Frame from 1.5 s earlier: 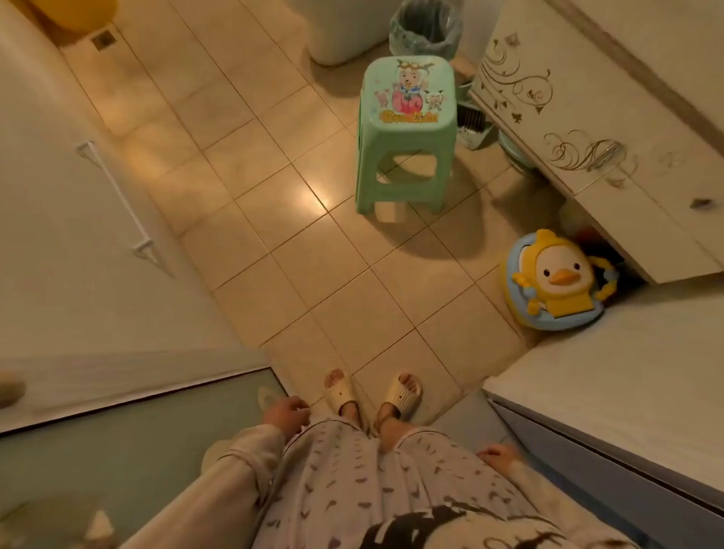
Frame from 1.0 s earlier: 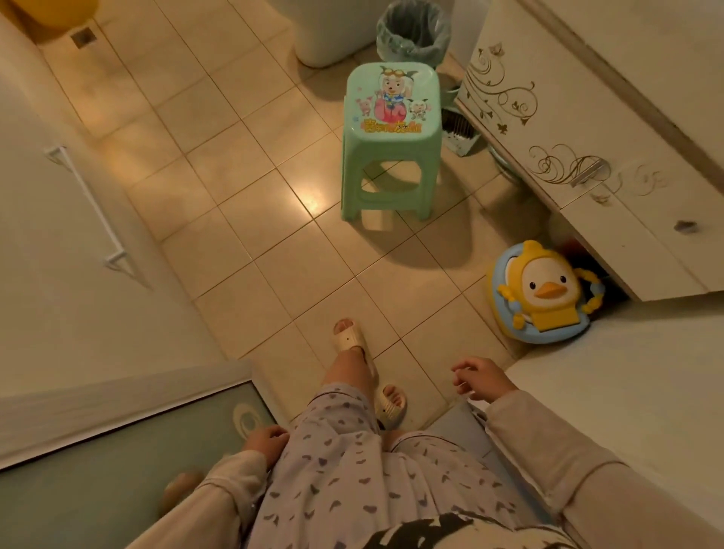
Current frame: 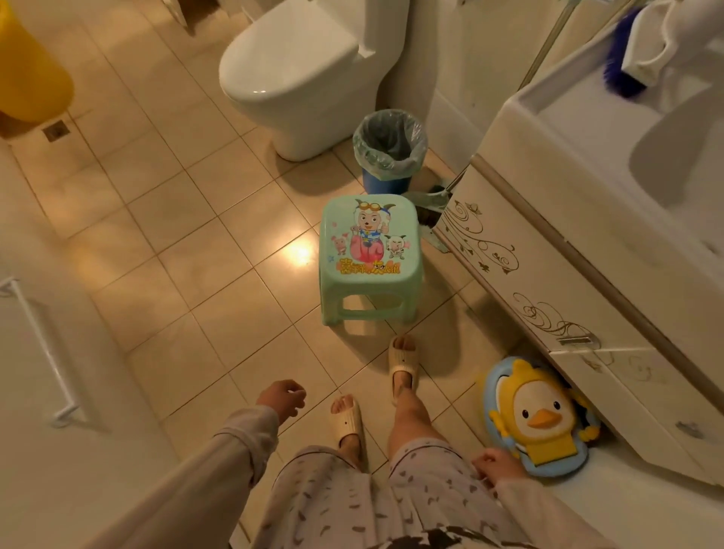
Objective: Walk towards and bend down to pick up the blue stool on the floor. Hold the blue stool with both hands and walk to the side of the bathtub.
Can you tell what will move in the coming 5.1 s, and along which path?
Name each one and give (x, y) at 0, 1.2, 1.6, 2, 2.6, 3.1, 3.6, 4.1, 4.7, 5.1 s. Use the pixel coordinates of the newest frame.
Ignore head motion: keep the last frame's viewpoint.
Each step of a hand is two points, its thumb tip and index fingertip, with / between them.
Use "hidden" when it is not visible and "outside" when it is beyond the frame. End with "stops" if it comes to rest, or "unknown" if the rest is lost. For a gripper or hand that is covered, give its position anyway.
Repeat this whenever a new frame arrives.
light blue-green cartoon plastic stool: (370, 249) (370, 249) (372, 245) (368, 249) (350, 280) (276, 261) (210, 208) (162, 143) (103, 74) (61, 44)
left hand: (300, 393)/(305, 395) (328, 275)/(326, 279) (318, 235)/(324, 251) (312, 230)/(327, 248) (303, 292)/(302, 304) (227, 297)/(230, 307) (142, 231)/(155, 248) (88, 156)/(100, 175) (26, 77)/(42, 102) outside
right hand: (479, 466)/(478, 474) (440, 280)/(435, 284) (407, 234)/(406, 243) (405, 237)/(404, 246) (392, 244)/(394, 251) (310, 213)/(314, 218) (230, 157)/(248, 170) (186, 98)/(207, 110) (113, 16)/(137, 39) outside/(94, 14)

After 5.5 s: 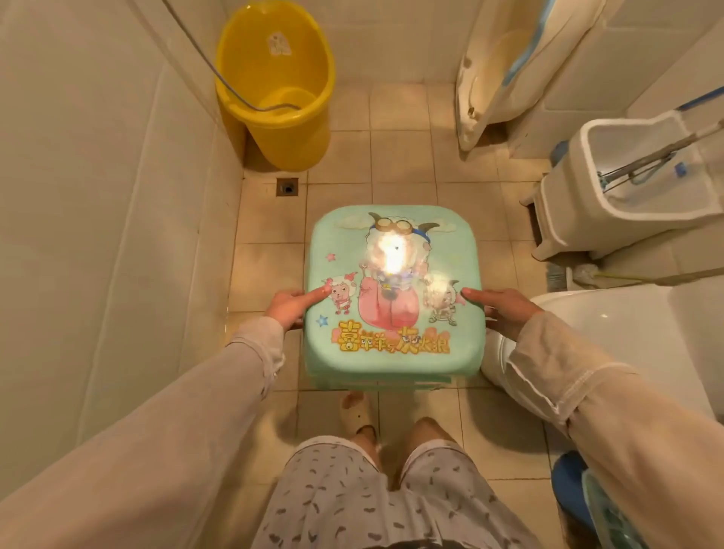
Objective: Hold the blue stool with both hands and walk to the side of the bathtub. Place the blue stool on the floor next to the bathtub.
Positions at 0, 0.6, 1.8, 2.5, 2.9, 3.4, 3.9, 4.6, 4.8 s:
light blue-green cartoon plastic stool: (393, 293) (413, 185) outside outside outside outside outside (421, 27) (422, 31)
left hand: (330, 290)/(322, 298) (360, 173)/(353, 191) outside/(350, 10) outside outside outside outside (398, 20)/(391, 35) (398, 25)/(391, 38)
right hand: (458, 295)/(454, 299) (467, 175)/(466, 190) outside/(448, 2) outside outside outside outside (449, 27)/(448, 36) (450, 31)/(450, 40)

